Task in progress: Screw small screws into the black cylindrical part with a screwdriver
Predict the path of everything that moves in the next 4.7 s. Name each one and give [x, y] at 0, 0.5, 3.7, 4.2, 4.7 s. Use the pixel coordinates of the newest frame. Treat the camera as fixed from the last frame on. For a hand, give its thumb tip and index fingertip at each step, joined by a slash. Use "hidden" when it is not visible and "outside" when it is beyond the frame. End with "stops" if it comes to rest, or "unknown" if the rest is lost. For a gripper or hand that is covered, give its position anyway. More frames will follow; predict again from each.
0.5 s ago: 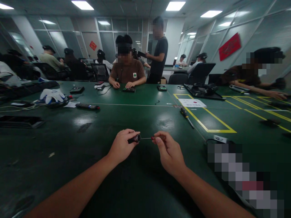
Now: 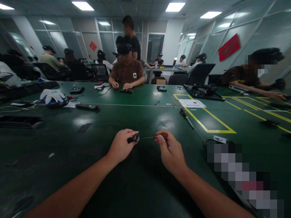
black cylindrical part: [134, 139] [130, 133] hidden hidden [56, 121]
left hand: [135, 141]/[139, 133] [130, 136]/[134, 128] unknown
right hand: [159, 135]/[156, 135] [157, 137]/[155, 130] [153, 140]/[151, 133] [153, 140]/[151, 133] [156, 137]/[153, 133]

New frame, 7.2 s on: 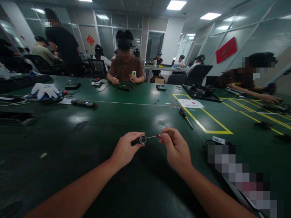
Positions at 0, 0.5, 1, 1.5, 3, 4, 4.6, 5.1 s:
right hand: [163, 134]/[161, 132] [160, 142]/[157, 138] [165, 136]/[162, 133] [163, 138]/[160, 136] [168, 128]/[163, 132] [162, 136]/[157, 136] [164, 131]/[159, 132] [168, 129]/[162, 131]

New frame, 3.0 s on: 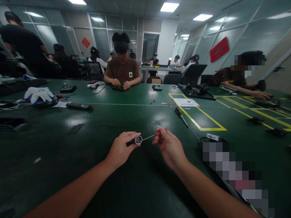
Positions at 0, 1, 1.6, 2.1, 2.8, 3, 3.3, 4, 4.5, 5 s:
small red-handled screwdriver: [156, 134] [152, 140] [153, 134] [154, 134] [150, 139] [153, 138] [152, 136] [154, 135] [151, 139] [152, 137]
right hand: [161, 127]/[157, 131] [155, 134]/[150, 135] [158, 130]/[153, 131] [162, 127]/[156, 130] [152, 139]/[149, 136] [155, 134]/[152, 134] [155, 132]/[153, 132] [159, 131]/[155, 131] [153, 139]/[149, 137] [155, 134]/[154, 133]

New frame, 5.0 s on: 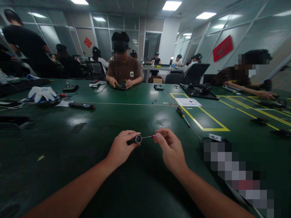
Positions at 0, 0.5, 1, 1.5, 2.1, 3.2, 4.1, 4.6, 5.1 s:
right hand: [156, 133]/[156, 133] [156, 131]/[154, 131] [161, 130]/[157, 131] [156, 135]/[153, 132] [157, 135]/[151, 137] [163, 128]/[158, 129] [158, 134]/[152, 134] [158, 131]/[154, 131] [165, 126]/[159, 130]

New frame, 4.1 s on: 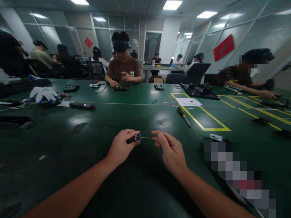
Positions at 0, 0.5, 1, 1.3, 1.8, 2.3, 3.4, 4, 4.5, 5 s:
right hand: [158, 134]/[152, 134] [158, 131]/[154, 131] [165, 125]/[160, 130] [163, 129]/[157, 130] [155, 136]/[152, 134] [156, 133]/[154, 132] [155, 135]/[152, 132] [159, 133]/[151, 134] [157, 133]/[155, 129] [158, 131]/[155, 131]

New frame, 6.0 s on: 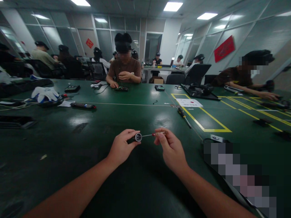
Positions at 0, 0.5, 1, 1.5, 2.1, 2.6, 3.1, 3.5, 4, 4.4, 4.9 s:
small red-handled screwdriver: [154, 134] [155, 138] [154, 135] [156, 134] [156, 134] [156, 135] [149, 143] [147, 144] [152, 139] [152, 137] [155, 134]
left hand: [139, 141]/[141, 132] [139, 142]/[142, 133] [137, 141]/[140, 132] [138, 141]/[141, 132] [138, 141]/[141, 133] [138, 141]/[141, 133] [136, 139]/[140, 134] [135, 137]/[139, 131] [137, 141]/[141, 132] [135, 140]/[140, 133] [134, 140]/[138, 132]
right hand: [159, 133]/[155, 131] [158, 133]/[156, 133] [160, 129]/[157, 132] [161, 130]/[158, 131] [163, 128]/[159, 131] [160, 130]/[158, 132] [150, 144]/[147, 144] [148, 146]/[144, 144] [153, 138]/[150, 137] [154, 136]/[151, 136] [159, 132]/[155, 132]

